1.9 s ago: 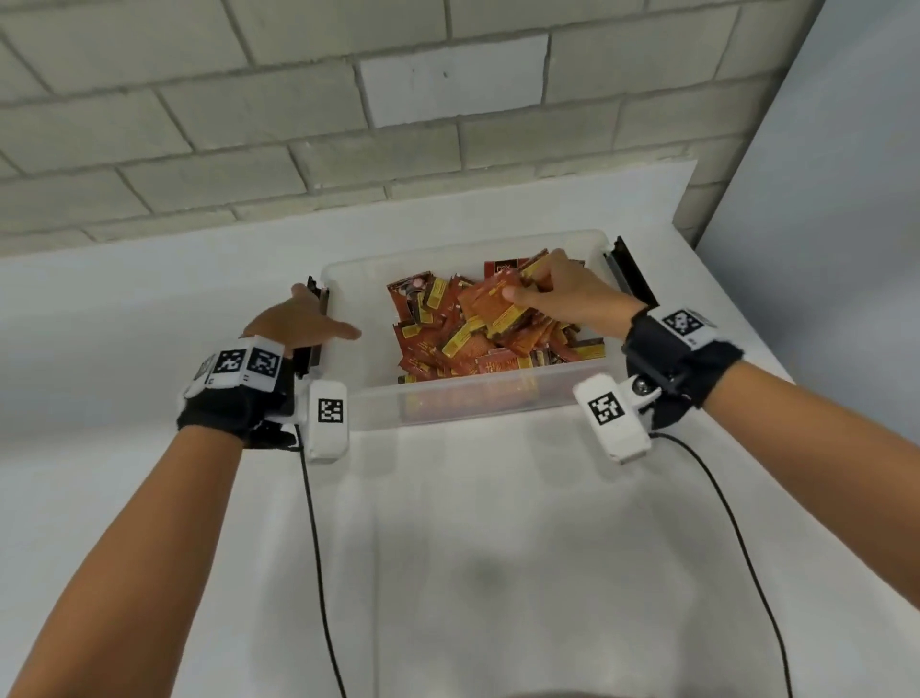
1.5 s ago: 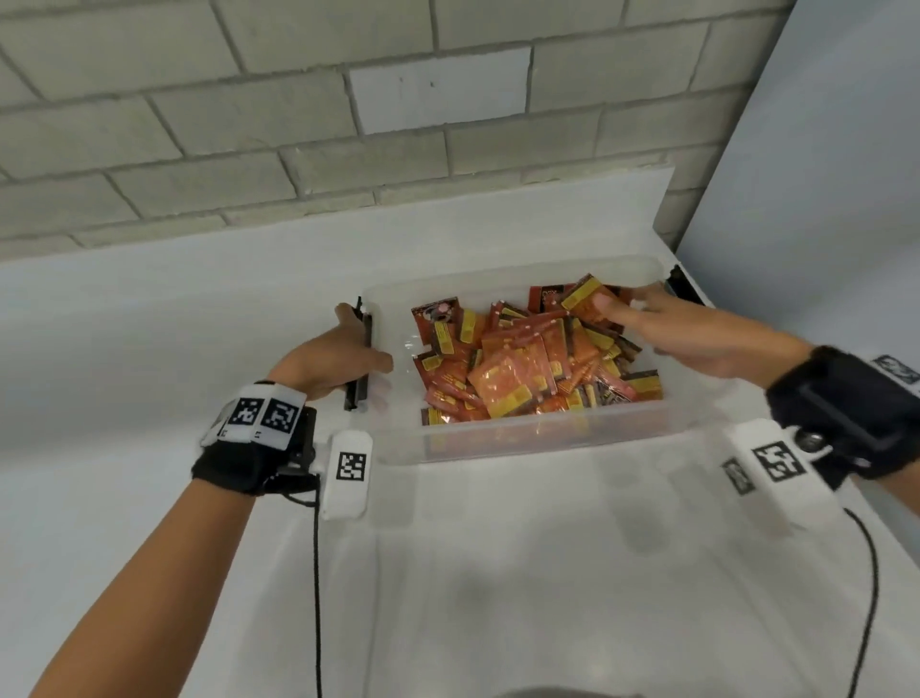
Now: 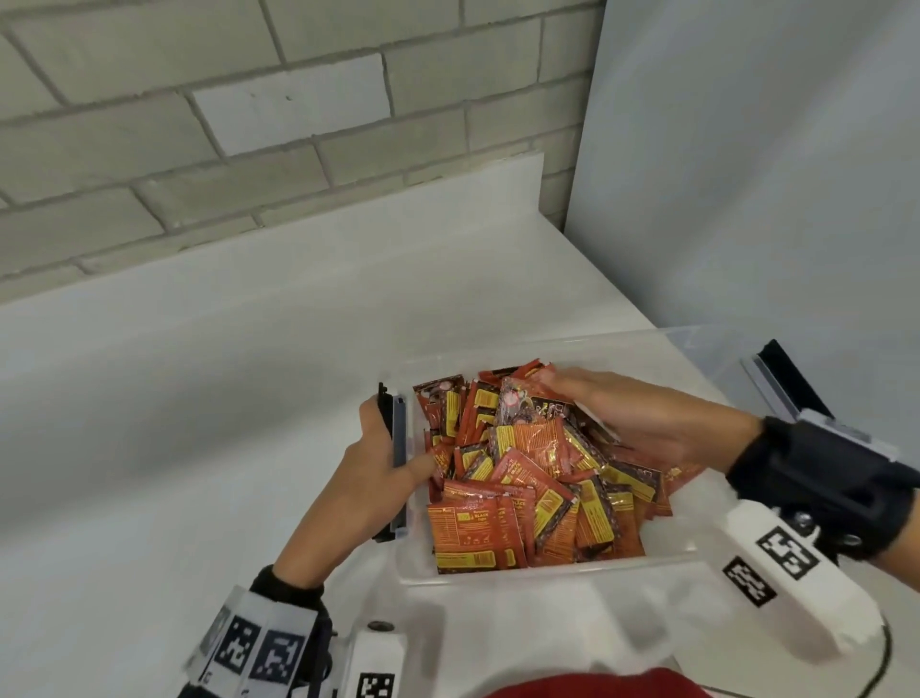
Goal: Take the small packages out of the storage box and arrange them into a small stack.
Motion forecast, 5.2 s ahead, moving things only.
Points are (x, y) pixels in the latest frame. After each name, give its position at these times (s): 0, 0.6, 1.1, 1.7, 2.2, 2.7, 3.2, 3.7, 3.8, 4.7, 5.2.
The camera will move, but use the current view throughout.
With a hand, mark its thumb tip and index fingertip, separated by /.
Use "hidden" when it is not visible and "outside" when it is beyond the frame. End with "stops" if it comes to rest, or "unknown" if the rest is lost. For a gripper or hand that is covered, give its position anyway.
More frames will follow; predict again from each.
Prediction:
loose pile of orange coffee sachets: (529, 472) (501, 469) (502, 473) (476, 483) (460, 489) (459, 480) (461, 473) (463, 466) (461, 466) (463, 477) (463, 477)
red-and-black coffee sachet: hidden hidden hidden hidden hidden hidden hidden hidden hidden outside (517, 695)
left hand: (441, 444)/(402, 401) (435, 442)/(401, 406) (440, 439)/(402, 402) (413, 452)/(379, 407) (407, 458)/(345, 387) (439, 576)/(474, 506) (438, 567)/(466, 509) (433, 558)/(451, 520) (431, 547)/(450, 503) (458, 461)/(477, 422) outside
right hand: (529, 373)/(529, 377) (507, 421)/(506, 410) (496, 354)/(478, 380) (520, 398)/(517, 406) (494, 375)/(498, 379) (500, 571)/(511, 531) (486, 568)/(478, 538) (487, 557)/(486, 552) (492, 533)/(495, 535) (542, 443)/(541, 390) (555, 444)/(546, 392)

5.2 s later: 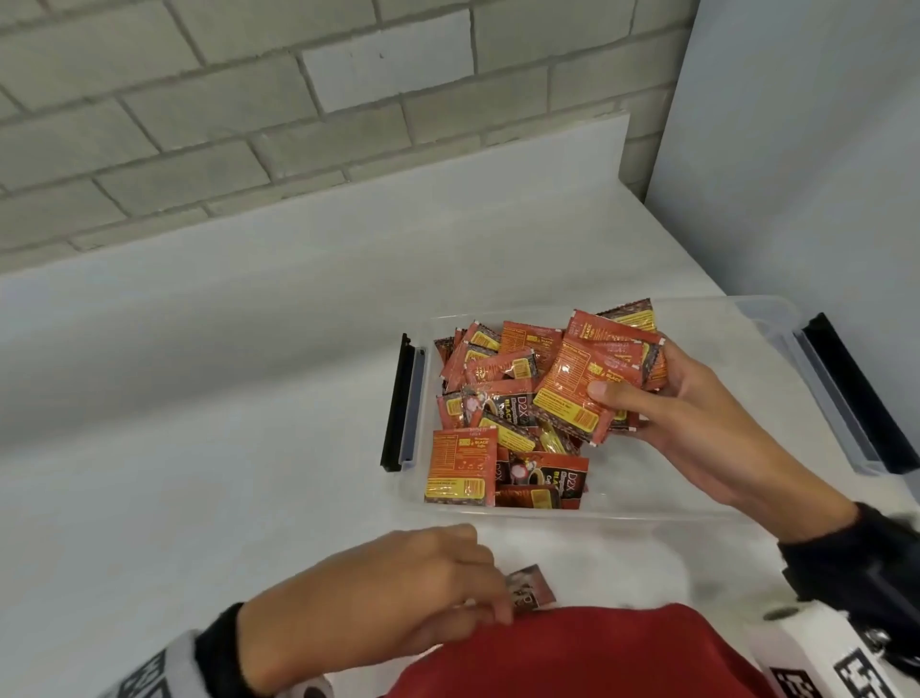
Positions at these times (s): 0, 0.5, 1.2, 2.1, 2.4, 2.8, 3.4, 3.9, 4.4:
small stack of orange coffee sachets: (601, 368) (605, 373) (630, 378) (698, 362) (744, 330) (745, 300) (683, 305) (648, 285) (669, 286)
red-and-black coffee sachet: (526, 589) (513, 599) (439, 629) (644, 329) (727, 312) (740, 295) (732, 313) (747, 303) (737, 300)
left hand: (494, 609)/(531, 604) (477, 608)/(534, 602) (469, 607)/(524, 581) (650, 266)/(652, 281) (704, 254)/(696, 264) (772, 282)/(789, 296) (710, 317)/(727, 302) (678, 295)/(690, 270) (702, 296)/(712, 275)
right hand: (593, 382)/(591, 336) (596, 385)/(607, 328) (620, 393)/(639, 321) (684, 375)/(702, 300) (736, 309)/(731, 266) (741, 287)/(759, 246) (733, 312)/(738, 279) (751, 307)/(794, 257) (741, 301)/(766, 321)

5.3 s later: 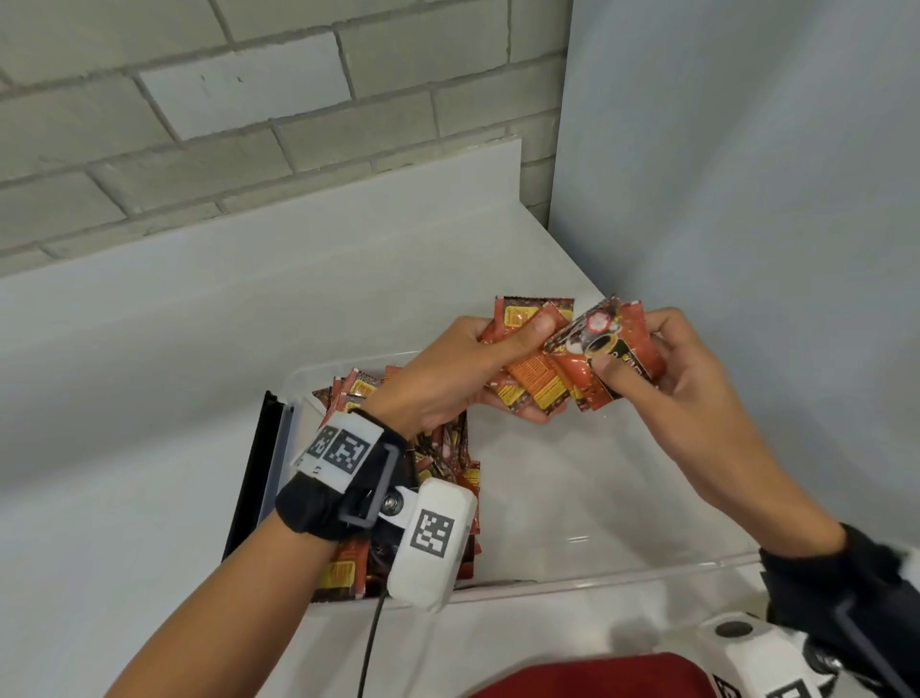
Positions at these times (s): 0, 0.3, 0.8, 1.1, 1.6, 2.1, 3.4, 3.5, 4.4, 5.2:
small stack of orange coffee sachets: (553, 354) (565, 334) (566, 349) (577, 360) (638, 362) (630, 354) (626, 377) (623, 386) (667, 384) (662, 393)
red-and-black coffee sachet: (609, 350) (637, 324) (618, 343) (642, 367) (696, 379) (679, 367) hidden hidden (664, 347) (624, 382)
left hand: (555, 323)/(562, 350) (538, 300)/(567, 333) (587, 334)/(575, 325) (616, 362)/(572, 327) (638, 450)/(661, 263) (626, 416)/(647, 307) (637, 423)/(676, 349) (645, 430)/(674, 360) (597, 344)/(596, 300) (574, 322)/(591, 313)
right hand: (596, 353)/(608, 336) (632, 327)/(635, 302) (611, 341)/(595, 316) (611, 353)/(572, 331) (617, 356)/(617, 334) (637, 346)/(617, 336) (607, 379)/(600, 313) (608, 353)/(590, 328) (645, 329)/(600, 318) (604, 398)/(608, 349)

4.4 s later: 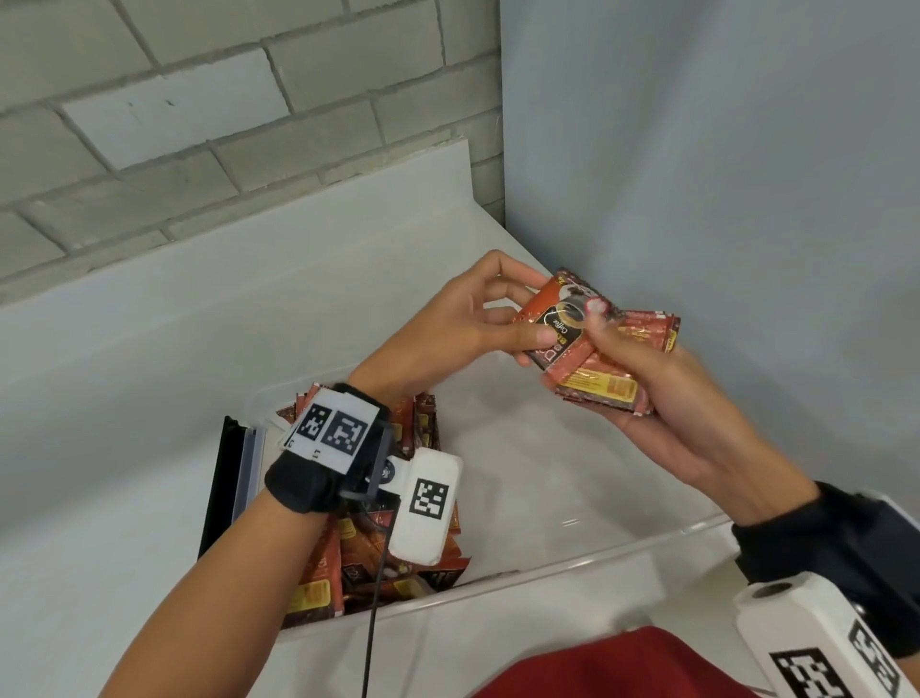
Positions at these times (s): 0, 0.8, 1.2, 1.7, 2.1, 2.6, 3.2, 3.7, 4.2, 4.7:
small stack of orange coffee sachets: (618, 363) (610, 372) (690, 324) (683, 341) (681, 342) (681, 343) (664, 345) (641, 354) (632, 375) (644, 366)
red-and-black coffee sachet: (563, 322) (526, 361) (537, 361) (564, 381) (565, 383) (564, 386) stops
red-and-black coffee sachet: hidden hidden hidden hidden hidden hidden hidden (635, 357) (629, 356) (614, 356)
left hand: (549, 332)/(544, 289) (524, 313)/(540, 302) (526, 341)/(554, 334) (523, 353)/(558, 363) (537, 352)/(560, 353) (542, 353)/(556, 352) (551, 340)/(550, 345) (587, 344)/(589, 310) (543, 331)/(555, 316) (548, 320)/(559, 290)
right hand: (590, 311)/(550, 306) (557, 384)/(554, 334) (660, 280)/(659, 262) (656, 297)/(640, 282) (650, 295)/(640, 283) (653, 295)/(639, 286) (652, 302)/(646, 290) (606, 336)/(584, 296) (673, 305)/(561, 317) (601, 361)/(566, 322)

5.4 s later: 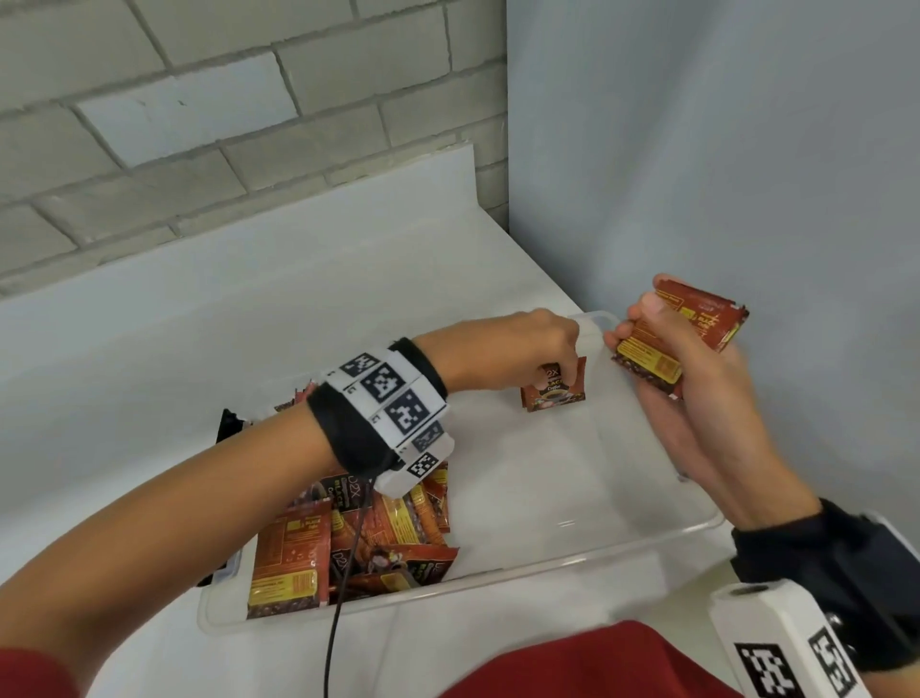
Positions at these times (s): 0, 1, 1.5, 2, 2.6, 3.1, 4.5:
small stack of orange coffee sachets: (678, 335) (676, 339) (657, 342) (630, 358) (613, 374) (639, 366) (682, 338)
red-and-black coffee sachet: (553, 384) (549, 378) (537, 374) (537, 374) (537, 374) (537, 374) hidden
red-and-black coffee sachet: hidden hidden hidden (584, 339) (590, 339) (577, 353) (556, 375)
left hand: (541, 372)/(573, 376) (533, 351)/(555, 345) (545, 331)/(547, 329) (574, 318)/(575, 299) (563, 330)/(569, 314) (514, 294)/(574, 306) (531, 357)/(545, 360)
right hand: (655, 295)/(652, 276) (654, 295)/(648, 290) (657, 308)/(646, 282) (601, 333)/(577, 296) (672, 300)/(559, 323) (598, 343)/(590, 316) (672, 290)/(666, 274)

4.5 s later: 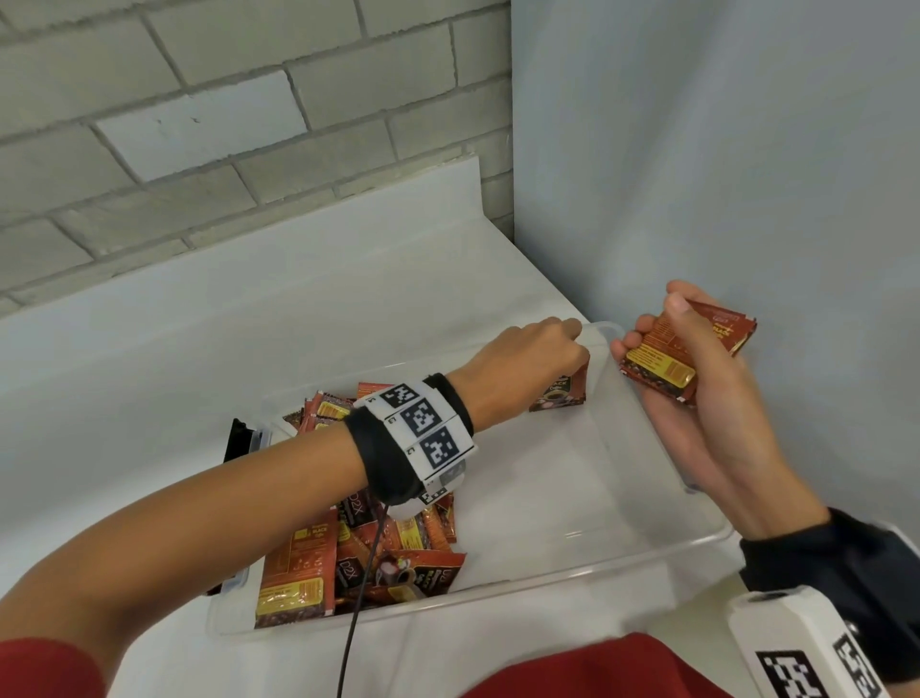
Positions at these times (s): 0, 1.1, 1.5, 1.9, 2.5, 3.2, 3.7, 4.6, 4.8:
small stack of orange coffee sachets: (687, 350) (650, 379) (630, 383) (649, 386) (689, 356) (685, 359) (663, 361) (639, 365) (628, 367)
red-and-black coffee sachet: (562, 386) (539, 391) (539, 391) (539, 391) (539, 391) hidden hidden hidden hidden
red-and-black coffee sachet: hidden (601, 349) (616, 339) (588, 357) (562, 375) (558, 391) (569, 392) (546, 385) (546, 385)
left hand: (537, 367)/(551, 370) (590, 327)/(588, 319) (575, 331)/(584, 305) (537, 311)/(576, 302) (545, 356)/(568, 347) (566, 364)/(558, 374) (559, 361)/(559, 367) (576, 329)/(581, 308) (569, 333)/(584, 319)
right hand: (676, 302)/(670, 285) (612, 341)/(593, 305) (690, 291)/(572, 331) (608, 346)/(588, 323) (658, 303)/(678, 286) (671, 300)/(672, 290) (679, 303)/(647, 293) (658, 308)/(591, 310) (677, 292)/(587, 314)

